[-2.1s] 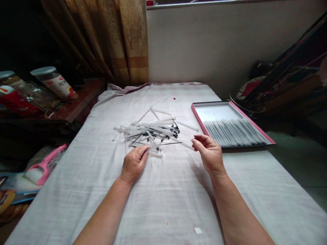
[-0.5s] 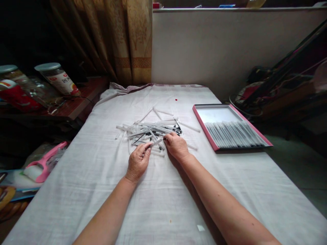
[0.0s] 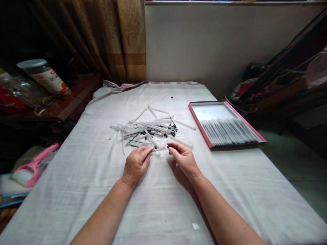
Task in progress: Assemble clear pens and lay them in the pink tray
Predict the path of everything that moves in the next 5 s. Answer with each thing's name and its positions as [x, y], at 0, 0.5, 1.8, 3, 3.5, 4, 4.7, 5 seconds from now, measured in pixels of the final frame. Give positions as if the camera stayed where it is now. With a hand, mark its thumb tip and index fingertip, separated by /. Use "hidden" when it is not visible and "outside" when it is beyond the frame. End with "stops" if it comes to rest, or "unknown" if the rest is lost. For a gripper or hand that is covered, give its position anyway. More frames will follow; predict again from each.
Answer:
clear pen barrel: [157, 149] [159, 150] [160, 152] [160, 152] [161, 154] [161, 152] [160, 155] [164, 150]
small black pen tip: [168, 146] [167, 149] [168, 152] [168, 152] [168, 154] [172, 151] [168, 154] [171, 152]
left hand: [150, 154]/[154, 148] [151, 156]/[156, 150] [153, 156]/[157, 152] [153, 157]/[157, 152] [153, 157]/[158, 153] [152, 155]/[152, 158] [154, 157]/[153, 156] [141, 150]/[142, 151]
right hand: [169, 149]/[166, 145] [168, 151]/[164, 149] [170, 152]/[168, 155] [169, 153]/[167, 156] [169, 152]/[168, 159] [173, 149]/[172, 157] [168, 156]/[166, 157] [171, 153]/[169, 152]

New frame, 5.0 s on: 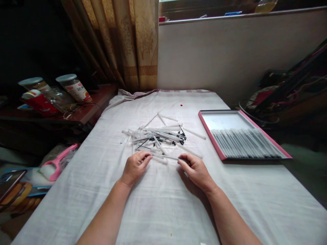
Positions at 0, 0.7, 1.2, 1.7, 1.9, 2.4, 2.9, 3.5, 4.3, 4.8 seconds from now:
clear pen barrel: [172, 158] [174, 156] [171, 159] [169, 162] [170, 164] [169, 168] [179, 154] [253, 140] hidden hidden
clear pen cap: hidden [131, 145] [156, 158] [156, 161] [158, 162] [163, 168] [173, 151] hidden hidden hidden
left hand: [149, 156]/[150, 156] [134, 147]/[135, 144] [156, 160]/[159, 157] [156, 163]/[159, 160] [158, 165]/[161, 162] [162, 169]/[165, 167] [158, 160]/[157, 150] [158, 162]/[161, 159] stops
right hand: [180, 162]/[178, 161] [181, 160]/[177, 157] [182, 161]/[179, 161] [180, 165]/[176, 164] [180, 166]/[175, 165] [173, 170]/[172, 175] [186, 158]/[182, 156] [251, 140]/[253, 140] [201, 137]/[198, 135] [190, 139]/[190, 139]

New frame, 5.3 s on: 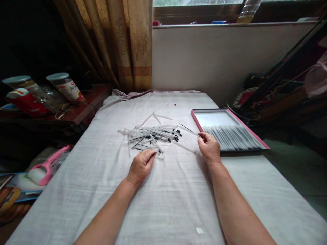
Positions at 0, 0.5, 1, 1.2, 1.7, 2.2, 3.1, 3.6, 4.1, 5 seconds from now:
thin black ink refill: [190, 130] [190, 139] [191, 141] [185, 147] [179, 151] hidden hidden hidden hidden hidden
clear pen barrel: [155, 143] [156, 142] [161, 143] [161, 149] [160, 154] [162, 151] [162, 153] [163, 154] [164, 155] [165, 157]
small black pen tip: hidden hidden hidden hidden hidden hidden [170, 151] [172, 152] [171, 153] [173, 157]
left hand: [154, 155]/[158, 152] [156, 143]/[157, 144] [156, 146]/[158, 143] [152, 155]/[155, 151] [152, 158]/[156, 154] [155, 157]/[157, 154] [154, 158]/[157, 155] [156, 160]/[158, 156] [156, 160]/[160, 156] [157, 161]/[161, 157]
right hand: [199, 137]/[197, 135] [197, 144]/[194, 140] [200, 141]/[199, 144] [195, 145]/[195, 149] [189, 148]/[191, 152] [175, 150]/[169, 142] [171, 152]/[170, 151] [173, 154]/[170, 151] [173, 155]/[169, 153] [173, 156]/[173, 161]

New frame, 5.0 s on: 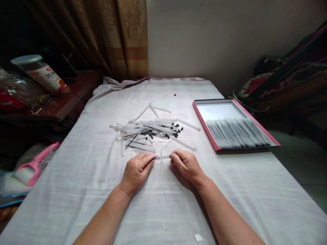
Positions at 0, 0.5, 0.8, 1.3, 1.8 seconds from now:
left hand: [153, 161]/[157, 157] [152, 161]/[157, 156] [152, 161]/[157, 156] [152, 161]/[157, 156] [150, 159]/[151, 163]
right hand: [171, 155]/[171, 161] [172, 156]/[169, 155] [172, 156]/[170, 157] [171, 157]/[170, 158] [176, 153]/[174, 158]

